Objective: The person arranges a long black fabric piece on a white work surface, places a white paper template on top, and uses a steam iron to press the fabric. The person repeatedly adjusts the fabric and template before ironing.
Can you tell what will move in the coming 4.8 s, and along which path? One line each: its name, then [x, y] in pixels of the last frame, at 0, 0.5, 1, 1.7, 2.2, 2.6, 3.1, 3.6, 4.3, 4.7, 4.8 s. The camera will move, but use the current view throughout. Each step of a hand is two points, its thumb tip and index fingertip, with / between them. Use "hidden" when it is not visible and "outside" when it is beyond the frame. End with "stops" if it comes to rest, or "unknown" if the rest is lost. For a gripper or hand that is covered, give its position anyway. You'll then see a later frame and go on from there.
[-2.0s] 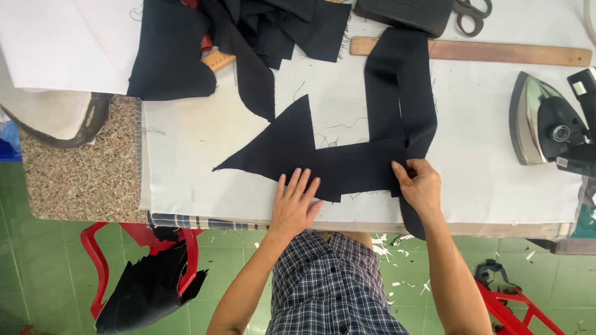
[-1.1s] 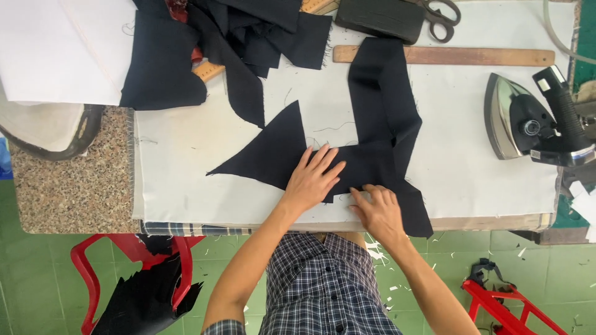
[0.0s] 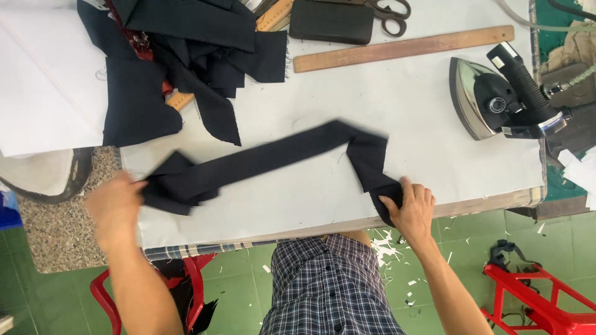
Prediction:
long black fabric strip: [289, 151] [289, 176] [263, 174] [310, 166] [306, 167] [303, 167] [295, 163] [277, 164] [271, 141] stops
left hand: [160, 184]/[151, 187] [288, 187]/[288, 161] [188, 191]/[193, 177] [228, 201]/[213, 179] [223, 177]/[209, 164] [215, 175]/[203, 176] [186, 178]/[179, 180] [220, 178]/[210, 164] [250, 234]/[237, 221] outside outside
right hand: [382, 197]/[404, 182] [484, 185]/[478, 176] [413, 183]/[406, 172] [501, 175]/[505, 172] [367, 179]/[372, 158] [360, 182]/[366, 160] [376, 162]/[379, 141] [378, 165]/[384, 143] [313, 170]/[312, 153] [187, 321]/[180, 317] [177, 334]/[177, 326]

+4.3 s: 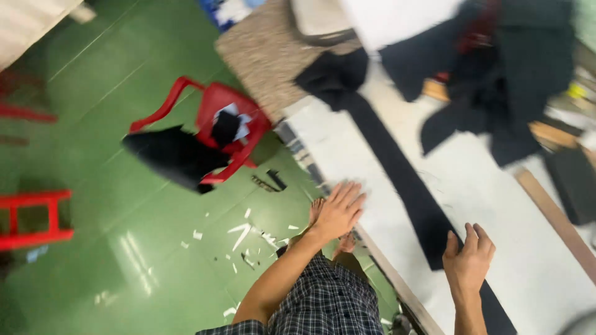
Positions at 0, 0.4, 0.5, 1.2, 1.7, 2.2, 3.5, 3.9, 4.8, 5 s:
stack of black fabric panels: [175, 156] [175, 156] [175, 156] [186, 164] [188, 167] [186, 167] [177, 156] stops
left hand: [357, 205]/[360, 188] [166, 223]/[166, 219] [144, 223]/[146, 220] [118, 146]/[119, 145] [139, 136]/[136, 136] [128, 132]/[128, 135] [202, 167]/[204, 154] [329, 196]/[336, 178] [395, 191]/[406, 171] [444, 279]/[464, 264]
right hand: [447, 233]/[464, 225] [238, 186]/[238, 179] [209, 180]/[213, 176] [177, 155]/[192, 161] [170, 152]/[185, 159] [184, 159]/[185, 167] [267, 234]/[279, 231] [426, 302]/[426, 302] outside outside

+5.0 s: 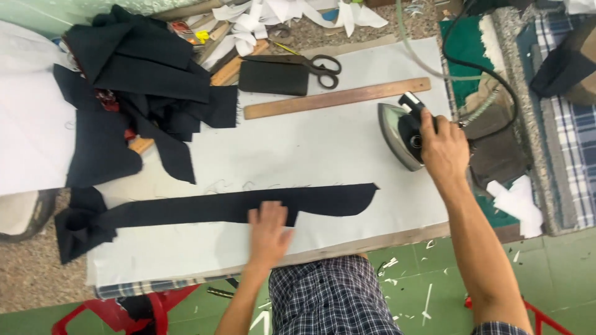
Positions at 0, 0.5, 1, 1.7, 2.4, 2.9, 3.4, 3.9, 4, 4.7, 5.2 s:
long black fabric strip: [223, 207] [255, 203] [274, 199] [272, 199] [279, 207] [275, 208] [263, 208] stops
white paper template strip: [321, 17] [321, 17] [321, 17] [321, 17] [321, 17] [321, 17] [321, 17] [312, 15] [315, 5] [315, 182] [299, 207]
left hand: [290, 227]/[281, 206] [379, 226]/[367, 195] [222, 214]/[215, 202] [180, 210]/[155, 202] [191, 239]/[175, 224] [193, 232]/[175, 219] [228, 166]/[208, 148] [228, 151]/[207, 136] [228, 151]/[207, 136] [286, 190]/[301, 192] [242, 179]/[255, 173]
right hand: [424, 127]/[426, 112] [394, 198]/[400, 179] [381, 202]/[391, 181] [365, 206]/[375, 188] [398, 205]/[414, 186] [379, 207]/[389, 189] [306, 108]/[305, 98] [327, 35]/[327, 34] [328, 34]/[326, 33] [319, 210]/[312, 219] [359, 240]/[365, 237]

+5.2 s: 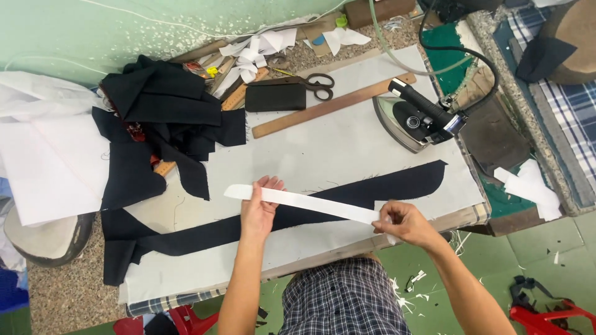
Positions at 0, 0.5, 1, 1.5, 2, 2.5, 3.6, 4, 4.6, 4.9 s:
white paper template strip: [312, 203] [313, 220] [277, 221] [283, 217] [286, 216] [273, 198] [268, 181] stops
white paper template strip: [248, 67] [248, 67] [248, 67] [248, 67] [248, 67] [248, 67] [240, 77] [302, 193] [333, 206] [317, 213]
left hand: [258, 184]/[269, 178] [332, 224]/[326, 208] [231, 221]/[234, 217] [225, 228]/[224, 228] [267, 240]/[253, 225] [266, 220]/[248, 203] [257, 200]/[241, 187] [306, 211]/[294, 197] [269, 243]/[270, 244] [272, 250]/[265, 227]
right hand: [372, 228]/[378, 226] [331, 219]/[321, 186] [346, 226]/[347, 228] [354, 206]/[359, 205] [375, 194]/[383, 177] [326, 206]/[327, 185] [245, 93]/[253, 92] [304, 184]/[304, 184] [385, 179]/[381, 178] [363, 188]/[361, 185]

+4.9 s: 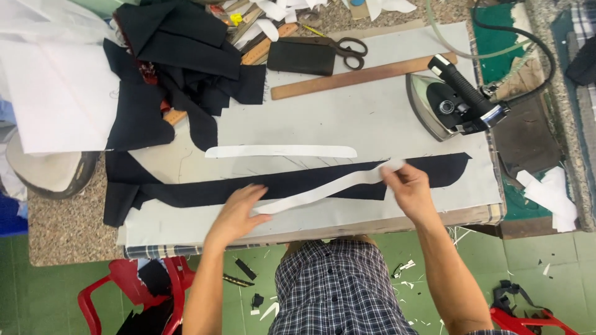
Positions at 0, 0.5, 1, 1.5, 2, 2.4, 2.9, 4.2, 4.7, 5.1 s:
long black fabric strip: [284, 183] [284, 183] [284, 183] [284, 183] [284, 183] [284, 183] [284, 183] [301, 183] [308, 181] [314, 179]
white paper template strip: [281, 150] [281, 150] [281, 150] [281, 150] [281, 150] [269, 149] [296, 127] stops
white paper template strip: [328, 188] [270, 179] [269, 184] [284, 201] [281, 176] [287, 187] [289, 186] [346, 178] [348, 177] [359, 176]
left hand: [276, 218]/[271, 194] [246, 167]/[248, 168] [218, 192]/[219, 189] [266, 203]/[266, 197] [220, 176]/[220, 173] [229, 204]/[211, 202] [273, 208]/[259, 192] [262, 212]/[245, 193] [159, 198]/[152, 197] [175, 159]/[165, 147]
right hand: [380, 169]/[378, 166] [340, 211]/[338, 199] [456, 116]/[472, 88] [368, 137]/[391, 94] [352, 184]/[349, 172] [326, 159]/[324, 142] [353, 149]/[359, 129] [396, 198]/[416, 169] [396, 200]/[411, 172] [389, 206]/[401, 182]

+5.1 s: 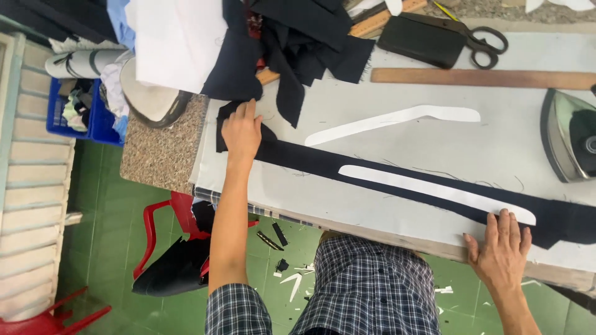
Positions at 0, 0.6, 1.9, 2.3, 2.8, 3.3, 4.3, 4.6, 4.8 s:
long black fabric strip: [391, 181] [387, 179] [351, 179] [338, 177] [329, 174] stops
white paper template strip: [438, 190] [418, 189] [427, 189] [404, 186] [387, 182] [389, 183] [377, 181] [393, 183] [393, 183]
left hand: [257, 120]/[252, 106] [278, 173]/[265, 153] [282, 179]/[267, 162] [261, 168]/[248, 153] [334, 189]/[328, 166] [354, 201]/[344, 174] [324, 154]/[313, 134] [334, 196]/[324, 179] [349, 207]/[339, 187]
right hand: [466, 235]/[491, 214] [452, 243]/[475, 225] [495, 241]/[512, 213] [480, 244]/[504, 218] [446, 234]/[458, 209] [451, 230]/[461, 205] [444, 223]/[458, 202] [513, 238]/[535, 226] [499, 235]/[515, 222]

